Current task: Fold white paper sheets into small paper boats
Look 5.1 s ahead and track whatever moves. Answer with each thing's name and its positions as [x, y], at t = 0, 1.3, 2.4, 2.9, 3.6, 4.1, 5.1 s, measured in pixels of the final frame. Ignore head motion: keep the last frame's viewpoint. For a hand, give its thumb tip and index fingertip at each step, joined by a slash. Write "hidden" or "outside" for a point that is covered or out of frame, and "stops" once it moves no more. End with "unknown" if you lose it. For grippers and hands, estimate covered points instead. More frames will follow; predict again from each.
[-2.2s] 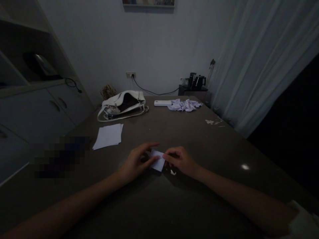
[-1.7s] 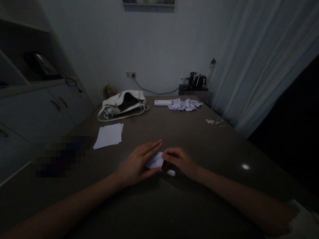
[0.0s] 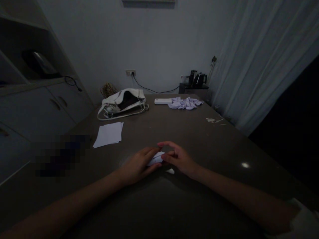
folded white paper boat: [158, 158] [160, 156] [161, 155] [162, 151] [160, 159] [160, 160] [158, 168]
left hand: [159, 164]/[163, 151] [160, 161]/[166, 161] [159, 157]/[163, 162] [156, 151]/[159, 164] [159, 157]/[159, 165] [159, 159]/[159, 167] [162, 161]/[156, 171]
right hand: [161, 157]/[158, 146] [162, 154]/[159, 152] [165, 148]/[165, 149] [167, 145]/[167, 147] [162, 153]/[160, 153] [162, 153]/[160, 156] [161, 157]/[160, 162]

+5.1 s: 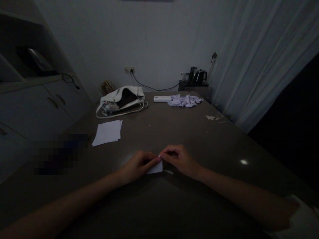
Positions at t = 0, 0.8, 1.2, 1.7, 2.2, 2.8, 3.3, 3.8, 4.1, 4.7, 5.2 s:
folded white paper boat: [157, 166] [160, 160] [162, 154] [162, 151] [164, 147] [163, 151] [158, 159] [158, 161] [159, 161] stops
left hand: [161, 159]/[155, 169] [162, 158]/[159, 174] [161, 155]/[159, 169] [158, 153]/[156, 165] [156, 151]/[158, 160] [154, 152]/[153, 164] [160, 156]/[155, 166] [160, 159]/[154, 168] [160, 158]/[154, 168] [157, 159]/[152, 165] [157, 159]/[152, 165]
right hand: [160, 155]/[159, 160] [162, 149]/[162, 154] [165, 145]/[165, 149] [167, 142]/[167, 145] [171, 139]/[170, 142] [168, 141]/[169, 146] [163, 150]/[161, 154] [161, 156]/[161, 156] [161, 154]/[161, 155] [160, 155]/[163, 154] [161, 152]/[160, 153]

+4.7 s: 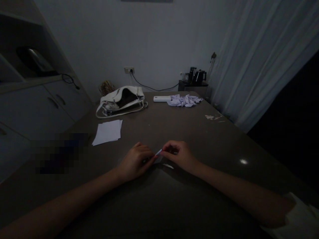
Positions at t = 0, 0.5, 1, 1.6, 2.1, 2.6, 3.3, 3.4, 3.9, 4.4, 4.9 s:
folded white paper boat: [159, 155] [158, 157] [159, 159] [155, 166] [159, 154] [160, 154] [159, 152] [159, 152] [157, 155] stops
left hand: [156, 157]/[152, 163] [156, 158]/[151, 164] [158, 158]/[153, 164] [158, 159]/[154, 166] [158, 152]/[160, 164] [159, 161]/[163, 156] [160, 161]/[163, 153] [160, 160]/[164, 153] [158, 156]/[164, 150] [155, 153]/[160, 147] [157, 159]/[159, 149]
right hand: [160, 153]/[162, 153] [161, 151]/[160, 151] [161, 151]/[161, 153] [159, 157]/[159, 158] [163, 145]/[164, 147] [162, 148]/[161, 146] [158, 157]/[162, 157] [158, 157]/[163, 157] [160, 157]/[162, 157] [162, 154]/[154, 150] [163, 155]/[155, 153]

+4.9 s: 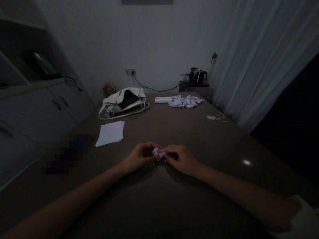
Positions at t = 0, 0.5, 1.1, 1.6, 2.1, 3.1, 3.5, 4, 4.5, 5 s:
folded white paper boat: [159, 154] [159, 153] [161, 155] [162, 158] [161, 159] [163, 163] [162, 163] [162, 162] [162, 158] [161, 147]
left hand: [160, 159]/[162, 149] [161, 156]/[159, 153] [162, 154]/[161, 157] [161, 153]/[160, 159] [159, 154]/[155, 163] [161, 162]/[156, 170] [161, 159]/[160, 160] [161, 160]/[158, 162] [158, 154]/[158, 155] [153, 143]/[151, 146]
right hand: [166, 156]/[158, 154] [160, 160]/[161, 160] [164, 161]/[167, 166] [161, 160]/[165, 169] [158, 163]/[164, 174] [159, 158]/[159, 160] [162, 157]/[162, 157] [164, 158]/[163, 159] [166, 152]/[166, 153] [171, 142]/[172, 143]

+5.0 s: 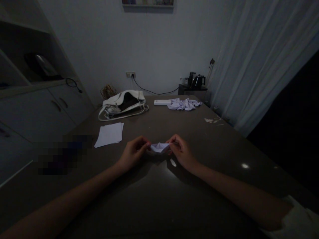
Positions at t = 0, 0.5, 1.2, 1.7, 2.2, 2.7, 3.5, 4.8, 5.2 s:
folded white paper boat: [159, 148] [159, 143] [160, 150] [157, 151] [159, 154] [159, 154] [160, 155] [163, 152] [162, 152]
left hand: [151, 144]/[150, 147] [150, 139]/[147, 143] [157, 156]/[156, 156] [157, 154]/[155, 148] [159, 156]/[156, 160] [160, 157]/[156, 159] [160, 161]/[155, 164] [159, 163]/[163, 155] [159, 162]/[166, 153]
right hand: [169, 143]/[170, 145] [170, 140]/[173, 142] [166, 146]/[169, 147] [161, 152]/[162, 149] [160, 154]/[164, 159] [160, 153]/[164, 158] [160, 155]/[163, 158] [159, 156]/[162, 164] [159, 157]/[160, 165]

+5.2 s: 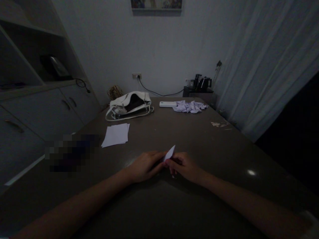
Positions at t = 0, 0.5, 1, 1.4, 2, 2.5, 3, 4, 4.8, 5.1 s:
folded white paper boat: [168, 155] [168, 155] [168, 156] [167, 154] [167, 159] [167, 162] [167, 165] [168, 158] [171, 153] [168, 159]
left hand: [166, 165]/[172, 157] [166, 164]/[174, 161] [165, 163]/[169, 159] [162, 156]/[165, 153] [163, 159]/[165, 157] [166, 166]/[170, 161] [165, 169]/[170, 164] [167, 161]/[166, 163] [165, 156]/[167, 162] [162, 153]/[164, 158]
right hand: [165, 161]/[167, 168] [166, 161]/[167, 170] [168, 159]/[166, 163] [167, 154]/[166, 159] [166, 160]/[164, 161] [164, 165]/[163, 162] [164, 166]/[162, 162] [170, 162]/[168, 165] [172, 157]/[171, 164] [169, 160]/[170, 166]

